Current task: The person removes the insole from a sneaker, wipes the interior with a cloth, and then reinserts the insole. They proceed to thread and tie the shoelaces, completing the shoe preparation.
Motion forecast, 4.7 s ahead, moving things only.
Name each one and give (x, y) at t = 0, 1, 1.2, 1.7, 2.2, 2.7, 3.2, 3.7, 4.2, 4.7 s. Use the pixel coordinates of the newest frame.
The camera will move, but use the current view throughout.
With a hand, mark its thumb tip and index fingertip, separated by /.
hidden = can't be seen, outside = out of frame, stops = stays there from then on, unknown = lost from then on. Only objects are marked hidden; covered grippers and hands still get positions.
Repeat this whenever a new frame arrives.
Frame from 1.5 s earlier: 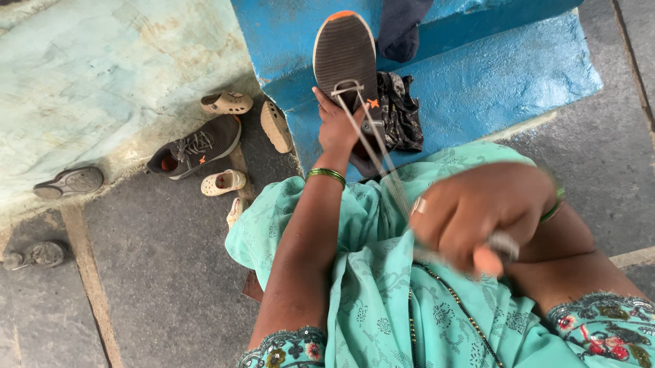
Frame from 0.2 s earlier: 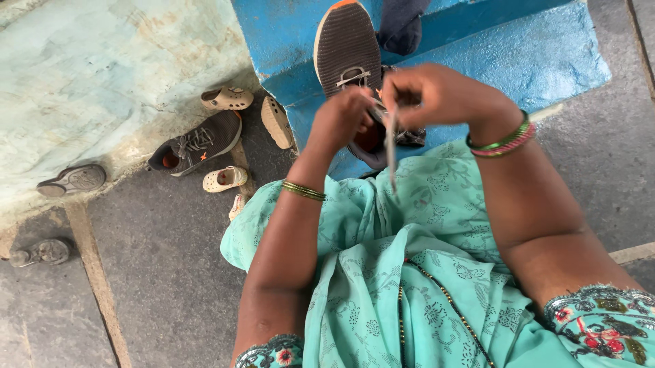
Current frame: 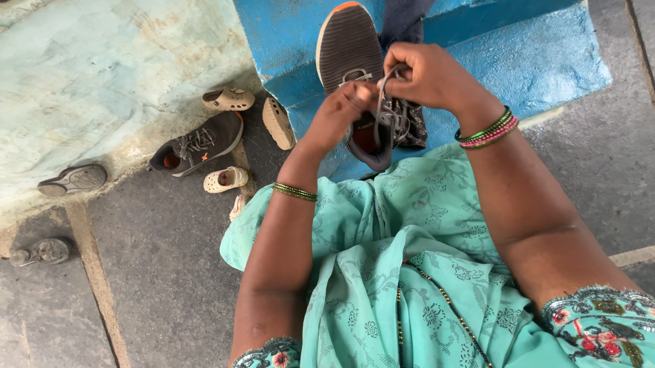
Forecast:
grey shoelace: (381, 92) (344, 86) (343, 84) (346, 86) (346, 86) (345, 91) (363, 70) (365, 96) (364, 92) (402, 57)
left hand: (363, 91)/(375, 94) (347, 91)/(332, 84) (348, 90)/(331, 89) (339, 112)/(336, 100) (341, 112)/(338, 103) (332, 96)/(328, 99) (330, 78)/(343, 97) (329, 95)/(341, 84) (354, 108)/(356, 96) (359, 78)/(360, 76)
right hand: (384, 88)/(395, 77) (354, 99)/(350, 92) (358, 98)/(358, 91) (348, 104)/(352, 101) (350, 102)/(352, 96) (356, 101)/(347, 84) (361, 83)/(358, 85) (392, 111)/(390, 104) (378, 104)/(386, 100) (428, 46)/(426, 39)

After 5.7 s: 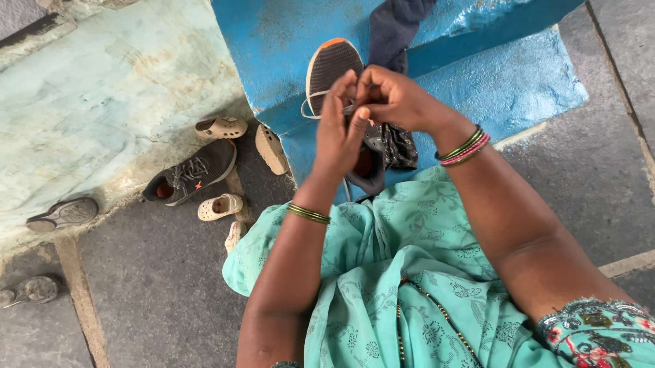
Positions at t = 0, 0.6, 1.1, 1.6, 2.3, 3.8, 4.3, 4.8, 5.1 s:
grey shoelace: (333, 106) (348, 100) (349, 110) (349, 103) (346, 103) hidden (349, 100) (355, 102) (347, 101)
left hand: (367, 109)/(348, 77) (347, 111)/(335, 105) (346, 118)/(346, 114) (351, 114)/(350, 111) (353, 113)/(351, 113) (341, 137)/(329, 127) (336, 135)/(329, 125) stops
right hand: (357, 113)/(361, 98) (362, 94)/(369, 81) (357, 120)/(373, 98) (368, 112)/(370, 104) (366, 109)/(365, 105) unknown

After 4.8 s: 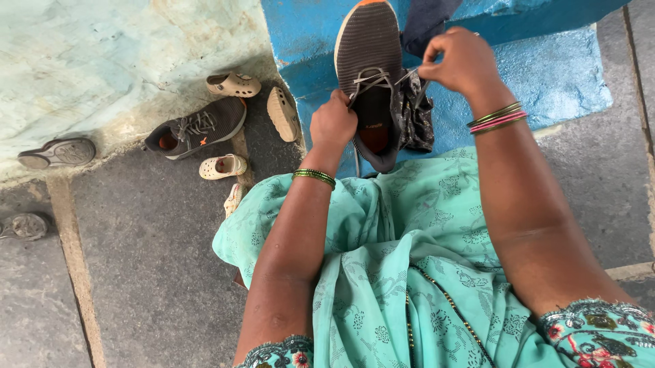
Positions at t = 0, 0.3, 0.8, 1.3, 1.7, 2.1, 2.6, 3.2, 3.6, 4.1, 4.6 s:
dark grey sneaker with orange toe: (372, 84) (371, 83) (373, 83) (376, 81) (376, 85) (393, 74) (387, 84) stops
grey shoelace: (381, 81) (372, 79) (370, 79) (369, 84) (369, 83) (351, 97) (363, 104) (375, 85) (374, 84) (373, 89) (380, 85)
left hand: (348, 110)/(345, 102) (351, 111)/(346, 102) (351, 112)/(346, 102) (354, 116)/(348, 108) (345, 112)/(342, 107) (305, 67)/(310, 71) (346, 129)/(331, 133) (345, 90)/(342, 104) (394, 154)/(389, 159) (355, 106)/(347, 103) (361, 65)/(368, 50)
right hand: (420, 76)/(430, 71) (419, 77)/(406, 80) (359, 103)/(363, 100) (365, 108)/(365, 107) (366, 109)/(361, 107) (354, 112)/(362, 98) (318, 209)/(312, 201) (407, 131)/(400, 122) (396, 120)/(407, 100) (400, 118)/(409, 100) (380, 129)/(392, 115)

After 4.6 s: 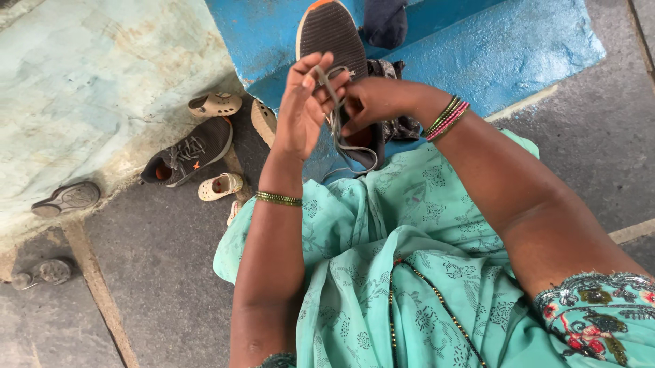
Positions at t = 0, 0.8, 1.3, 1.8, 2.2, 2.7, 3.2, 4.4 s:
grey shoelace: (332, 94) (339, 81) (321, 85) (321, 88) (323, 81) (329, 88) (338, 76) (341, 83)
left hand: (306, 80)/(313, 62) (299, 78)/(283, 59) (300, 90)/(275, 58) (292, 82)/(270, 54) (351, 110)/(350, 96) (334, 92)/(342, 74) (337, 92)/(342, 87) (340, 94)/(339, 93)
right hand: (347, 133)/(359, 116) (406, 58)/(407, 56) (345, 82)/(341, 77) (347, 81)/(349, 84) (348, 60)/(340, 64) (340, 83)/(336, 50) (354, 87)/(350, 52) (361, 101)/(361, 95)

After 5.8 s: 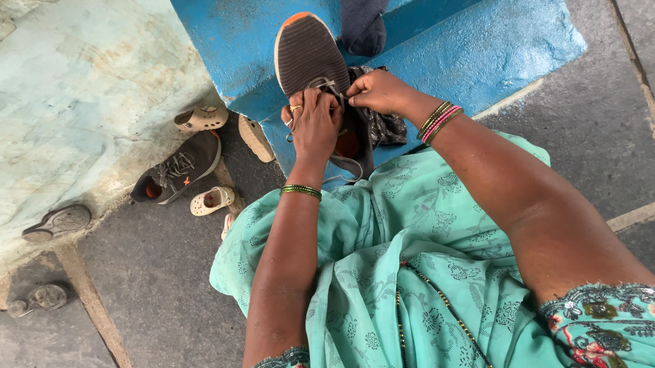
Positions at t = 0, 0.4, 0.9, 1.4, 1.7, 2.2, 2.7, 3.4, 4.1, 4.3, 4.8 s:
grey shoelace: (325, 87) (326, 88) (331, 88) (338, 89) (325, 83) (318, 89) (317, 88) (317, 100) (319, 106) stops
left hand: (336, 110)/(330, 103) (338, 113)/(333, 105) (332, 125)/(301, 93) (331, 137)/(305, 116) (311, 126)/(311, 122) (318, 128)/(310, 117) (316, 126)/(309, 117) (277, 98)/(280, 102) (322, 144)/(307, 146) (322, 136)/(310, 137) (303, 118)/(300, 125)

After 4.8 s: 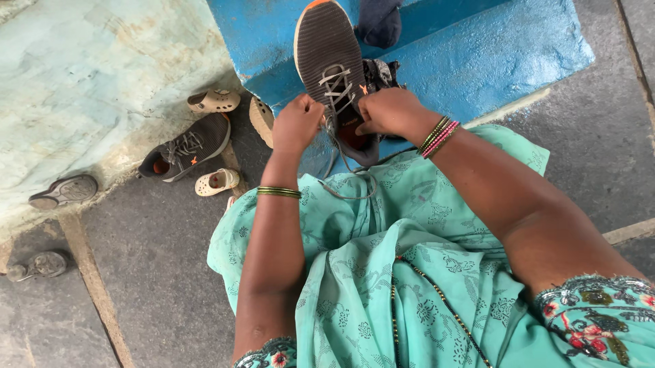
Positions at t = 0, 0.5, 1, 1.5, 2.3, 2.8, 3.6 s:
grey shoelace: (334, 96) (338, 96) (333, 67) (332, 83) (339, 81) stops
left hand: (318, 106)/(315, 113) (338, 91)/(336, 70) (291, 70)/(296, 78) (370, 105)/(372, 77) (345, 99)/(340, 96) (347, 102)/(345, 99) (353, 113)/(350, 105)
right hand: (360, 134)/(374, 121) (344, 119)/(345, 121) outside/(460, 23) (360, 94)/(365, 82) (365, 115)/(368, 96) (367, 105)/(369, 97) (368, 106)/(369, 97)

